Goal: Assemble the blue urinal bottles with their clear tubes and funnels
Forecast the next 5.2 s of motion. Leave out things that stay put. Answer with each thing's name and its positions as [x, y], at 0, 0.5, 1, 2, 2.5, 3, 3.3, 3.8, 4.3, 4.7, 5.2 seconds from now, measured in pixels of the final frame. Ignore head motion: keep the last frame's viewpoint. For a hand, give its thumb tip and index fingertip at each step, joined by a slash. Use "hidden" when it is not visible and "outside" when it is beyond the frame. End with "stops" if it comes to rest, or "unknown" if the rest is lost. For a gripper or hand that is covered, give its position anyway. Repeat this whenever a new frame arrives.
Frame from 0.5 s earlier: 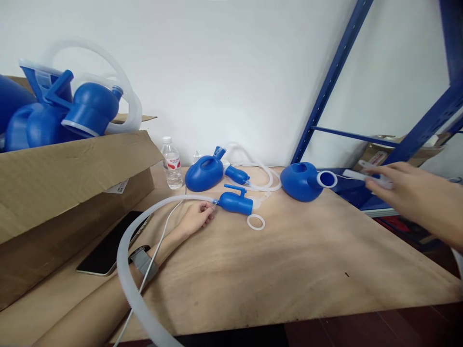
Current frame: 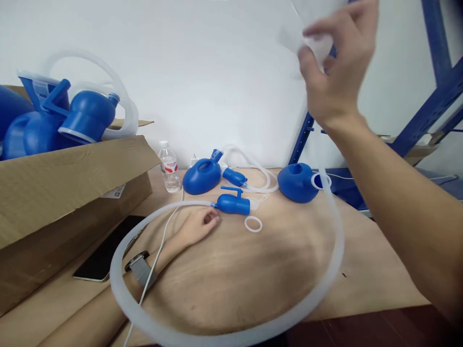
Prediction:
long clear tube with cap: [239, 337] [240, 259] [241, 225] [241, 245] [234, 238] [232, 239] stops

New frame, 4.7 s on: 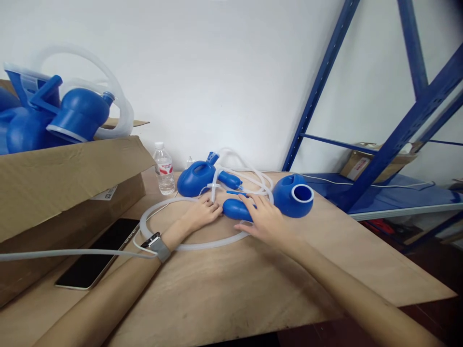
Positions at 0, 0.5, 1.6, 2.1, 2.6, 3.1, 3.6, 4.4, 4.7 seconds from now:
long clear tube with cap: [224, 242] [224, 242] [223, 242] [225, 242] [225, 242] [228, 256] stops
blue funnel with handle: [236, 209] [236, 204] [239, 203] [239, 203] [251, 198] [260, 200] [262, 201] [242, 221] [242, 228]
white plastic ring: [249, 228] [249, 228] [249, 228] [249, 228] [249, 228] [249, 228] [247, 231] [218, 206] [230, 210]
left hand: [222, 212]/[219, 212] [215, 208]/[217, 207] [222, 213]/[219, 212] [222, 207]/[215, 215] [219, 211]/[221, 205] [232, 221]/[230, 210] [251, 231]/[261, 224] [223, 201]/[224, 198] [232, 221]/[236, 203]
right hand: [239, 221]/[238, 198] [239, 213]/[234, 194] [248, 209]/[237, 197] [252, 204]/[238, 196] [252, 208]/[257, 188] [262, 191]/[266, 182] [266, 190]/[258, 191] [245, 208]/[233, 204] [244, 218]/[233, 200]

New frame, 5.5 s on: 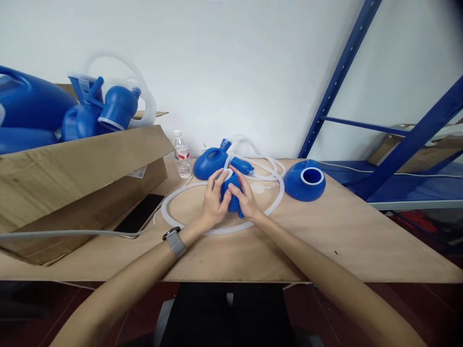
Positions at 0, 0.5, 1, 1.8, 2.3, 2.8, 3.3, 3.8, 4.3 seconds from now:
white plastic ring: [227, 174] [229, 178] [235, 177] [238, 176] [237, 176] [237, 179] [236, 178] [234, 176] [230, 172]
left hand: [230, 189]/[230, 170] [231, 192]/[234, 177] [243, 209]/[231, 172] [243, 224]/[232, 172] [243, 224]/[232, 174] [243, 225]/[232, 177] [242, 223]/[230, 174] [243, 222]/[231, 173] [242, 214]/[227, 170]
right hand: [230, 183]/[228, 165] [230, 186]/[227, 172] [239, 182]/[237, 174] [240, 179]/[238, 175] [238, 180]/[237, 170] [232, 186]/[237, 178] [233, 185]/[235, 173] [229, 189]/[234, 173] [241, 176]/[233, 168]

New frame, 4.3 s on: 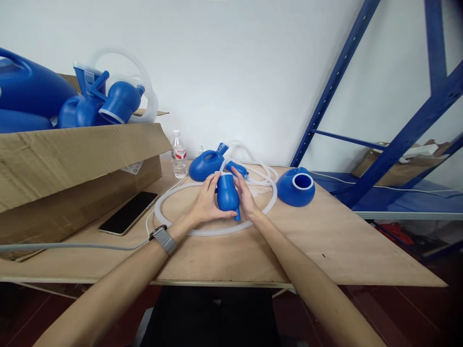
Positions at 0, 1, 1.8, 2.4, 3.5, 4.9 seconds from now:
blue funnel with handle: [228, 196] [230, 198] [239, 211] [238, 211] [229, 196] [229, 204]
white plastic ring: [226, 173] [231, 176] [246, 192] [246, 192] [228, 178] hidden
translucent round lid: [255, 193] [242, 177] [247, 187] [247, 188] [229, 175] [223, 178]
left hand: [236, 215]/[223, 171] [236, 218]/[226, 173] [238, 236]/[241, 185] [239, 239]/[243, 185] [237, 219]/[225, 187] [226, 182]/[228, 179]
right hand: [236, 177]/[229, 170] [248, 172]/[243, 175] [237, 181]/[237, 178] [250, 168]/[242, 184] [229, 191]/[230, 172] [228, 195]/[226, 176]

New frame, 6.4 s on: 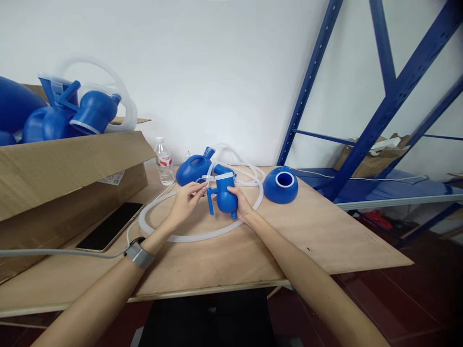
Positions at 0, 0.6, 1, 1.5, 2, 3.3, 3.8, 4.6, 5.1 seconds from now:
blue funnel with handle: [226, 195] [226, 195] [221, 197] [222, 196] [223, 195] [229, 191] [233, 187] [236, 187] [244, 182]
translucent round lid: [224, 174] [225, 177] [219, 180] [221, 179] [222, 178] [232, 170] [235, 170] [239, 169] hidden
left hand: [208, 187]/[211, 185] [213, 195]/[215, 184] [208, 196]/[212, 188] [205, 195]/[212, 186] [201, 196]/[211, 185] [207, 188]/[205, 183] [203, 201]/[201, 190] [202, 186]/[200, 186] [209, 194]/[208, 193]
right hand: [226, 185]/[221, 178] [221, 189]/[221, 176] [213, 195]/[218, 178] [214, 192]/[219, 177] [214, 191]/[222, 173] [230, 180]/[233, 173] [231, 181]/[241, 175] [240, 176]/[238, 174] [250, 174]/[246, 175]

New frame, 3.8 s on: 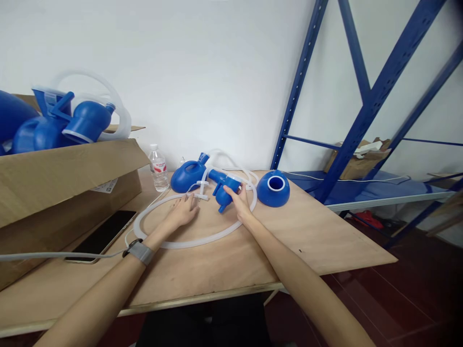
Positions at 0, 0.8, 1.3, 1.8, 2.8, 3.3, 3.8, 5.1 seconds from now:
long clear tube with cap: [211, 238] [212, 238] [212, 238] [212, 238] [208, 239] [208, 240] [207, 247] [209, 249]
blue funnel with handle: [227, 192] [230, 192] [238, 186] [235, 188] [233, 191] stops
left hand: [197, 206]/[196, 195] [196, 192]/[195, 192] [203, 200]/[203, 198] [204, 201]/[205, 195] [206, 200]/[207, 194] [207, 202]/[203, 201] [211, 204]/[206, 205] [213, 205]/[207, 208]
right hand: [225, 186]/[234, 180] [233, 181]/[232, 179] [243, 179]/[240, 180] [235, 183]/[240, 180] stops

